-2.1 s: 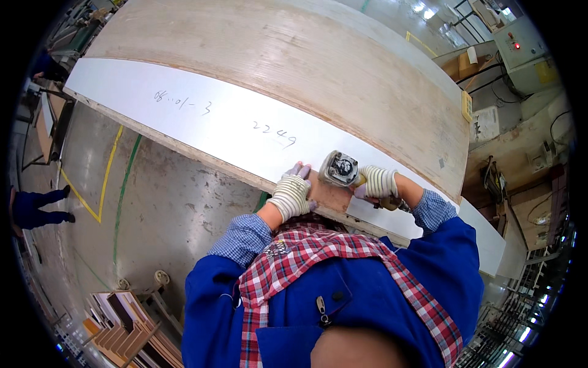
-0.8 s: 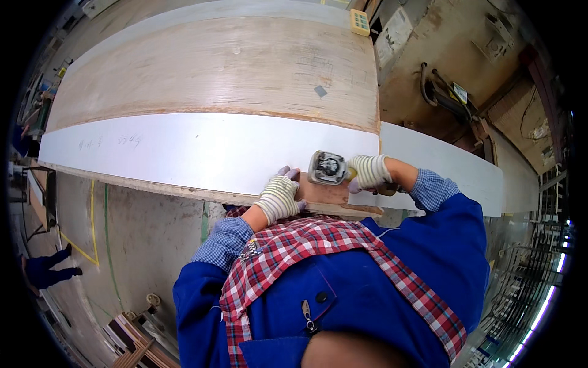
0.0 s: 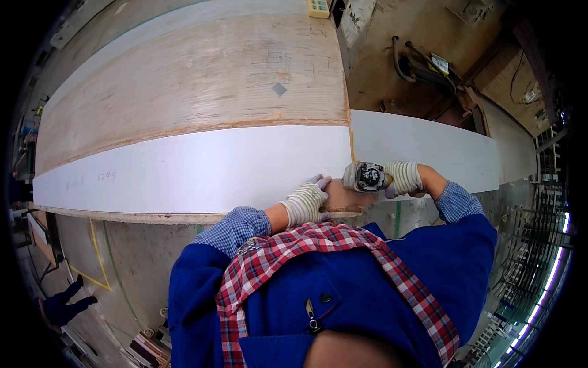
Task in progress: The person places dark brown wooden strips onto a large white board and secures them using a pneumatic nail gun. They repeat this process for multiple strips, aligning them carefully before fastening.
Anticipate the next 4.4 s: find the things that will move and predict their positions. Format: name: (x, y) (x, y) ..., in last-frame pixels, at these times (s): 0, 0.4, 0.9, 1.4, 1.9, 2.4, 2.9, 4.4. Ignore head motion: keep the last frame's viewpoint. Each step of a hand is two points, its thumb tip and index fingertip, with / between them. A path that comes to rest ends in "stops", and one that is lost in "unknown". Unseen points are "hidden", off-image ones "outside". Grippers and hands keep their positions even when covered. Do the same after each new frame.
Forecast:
pneumatic nail gun: (375, 178) (363, 142) (288, 72) (308, 60) stops
small reddish wood piece: (349, 198) (355, 191) (319, 169) (293, 102) (300, 86) stops
long brown board with white back: (142, 177) (142, 177) (142, 177) (142, 177) (125, 172) (132, 163) (118, 174) (308, 149)
left hand: (323, 215)/(318, 203) (328, 206)/(325, 196) (296, 167)/(294, 170) (274, 99)/(274, 100) (261, 129)/(251, 119) (175, 198)/(170, 178) (150, 192)/(152, 177) (208, 168)/(190, 149)
right hand: (390, 198)/(385, 192) (378, 164)/(369, 154) (302, 88)/(288, 65) (360, 123)/(368, 108) (373, 154)/(387, 151) (391, 159)/(400, 167) (385, 155)/(412, 156) (363, 169)/(383, 147)

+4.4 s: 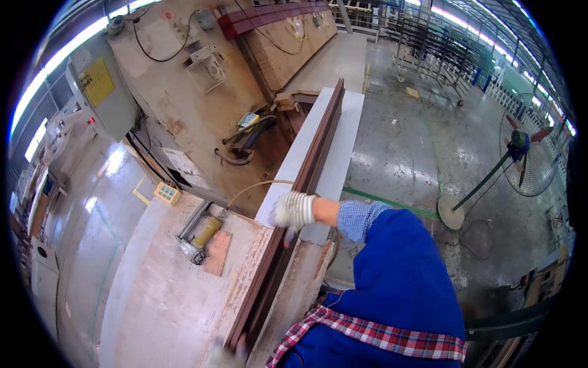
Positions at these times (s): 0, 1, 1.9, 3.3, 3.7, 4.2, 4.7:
long brown board with white back: (268, 267) (277, 262) (295, 206) hidden hidden hidden hidden
left hand: (240, 342)/(220, 346) (244, 363)/(219, 361) (219, 302)/(213, 308) outside unknown
right hand: (288, 244)/(279, 222) (294, 234)/(287, 209) (296, 290)/(294, 301) outside/(245, 364) outside unknown

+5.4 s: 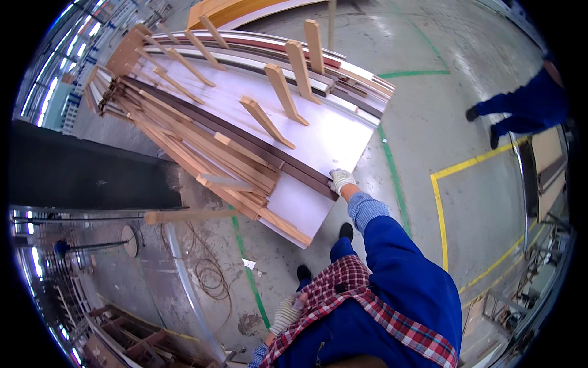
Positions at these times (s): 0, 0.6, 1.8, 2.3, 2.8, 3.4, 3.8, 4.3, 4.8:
narrow dark brown strip: (230, 131) (224, 131) (405, 283) (384, 358) outside outside outside outside outside
left hand: (300, 295)/(302, 301) (323, 267)/(326, 273) (282, 187)/(295, 202) outside unknown
right hand: (329, 183)/(331, 177) (324, 183)/(332, 181) (452, 306)/(464, 298) (387, 335)/(405, 333) outside outside outside outside outside

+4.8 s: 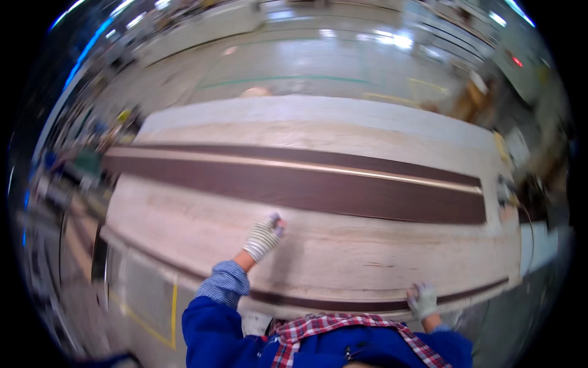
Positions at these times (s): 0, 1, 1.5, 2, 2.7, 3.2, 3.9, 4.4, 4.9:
narrow dark brown strip: (285, 300) (404, 302) (404, 302) (404, 302) (401, 298) (431, 253) (438, 235) (413, 232) (424, 231)
long brown grooved board: (303, 182) (381, 223) (407, 257) (342, 269) (363, 255) stops
left hand: (283, 221)/(279, 222) (337, 184)/(319, 178) (386, 226)/(366, 221) (379, 294)/(374, 281) (318, 304)/(305, 293) (336, 270)/(323, 260) (335, 243)/(323, 234) (340, 245)/(340, 229) (349, 245)/(347, 229)
right hand: (409, 292)/(414, 285) (392, 242)/(373, 253) (418, 273)/(410, 286) (415, 299)/(417, 287) (450, 294)/(457, 280) (481, 250)/(490, 236) (478, 245)/(486, 231) (477, 237)/(488, 226) (477, 238)/(489, 227)

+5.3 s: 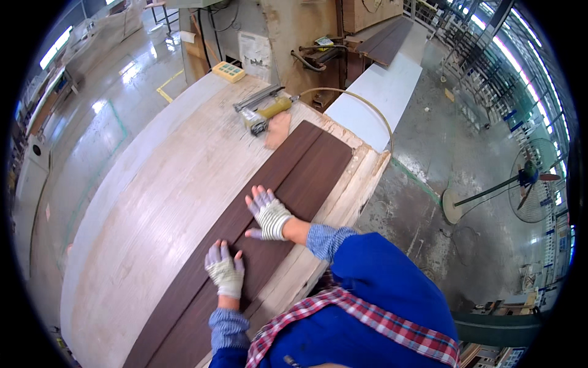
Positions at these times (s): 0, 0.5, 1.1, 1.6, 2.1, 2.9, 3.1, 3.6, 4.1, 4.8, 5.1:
pneumatic nail gun: (263, 109) (263, 109) (272, 98) (335, 110) (335, 115) (320, 221) (263, 298) outside outside hidden hidden
left hand: (240, 255)/(224, 244) (272, 199)/(260, 194) (272, 198)/(259, 192) (271, 199)/(257, 192) (271, 196)/(257, 191) (288, 298)/(271, 296) (261, 355)/(249, 355) outside outside unknown
right hand: (249, 232)/(250, 197) (276, 136)/(274, 117) (287, 106)/(281, 97) (343, 118)/(340, 117) (342, 123)/(339, 120) (336, 233)/(327, 230) (281, 299)/(273, 295) outside outside unknown

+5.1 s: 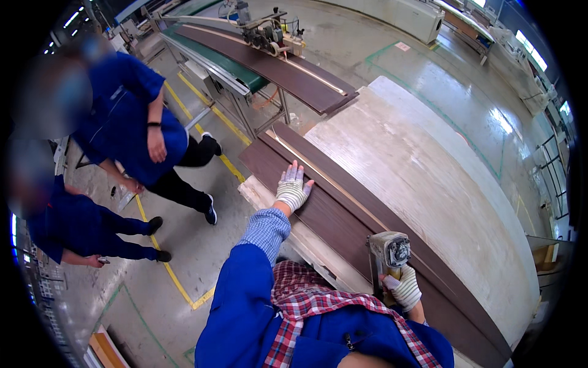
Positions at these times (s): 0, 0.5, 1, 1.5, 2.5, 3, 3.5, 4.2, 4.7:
pneumatic nail gun: (390, 259) (347, 188) (290, 121) (288, 125) (323, 158) (368, 295) (367, 305) (370, 349) outside
left hand: (311, 183)/(299, 166) (312, 180)/(308, 167) (316, 185)/(315, 171) (319, 188)/(319, 173) (313, 181)/(314, 168) (383, 155)/(376, 150) (347, 265)/(354, 248) (348, 211)/(337, 202) (453, 291)/(460, 273)
right hand: (381, 276)/(383, 270) (337, 204)/(341, 198) (287, 131)/(293, 133) (285, 135)/(293, 139) (318, 174)/(328, 170) (349, 299)/(360, 296) (353, 314)/(362, 306) (357, 352)/(368, 348) outside

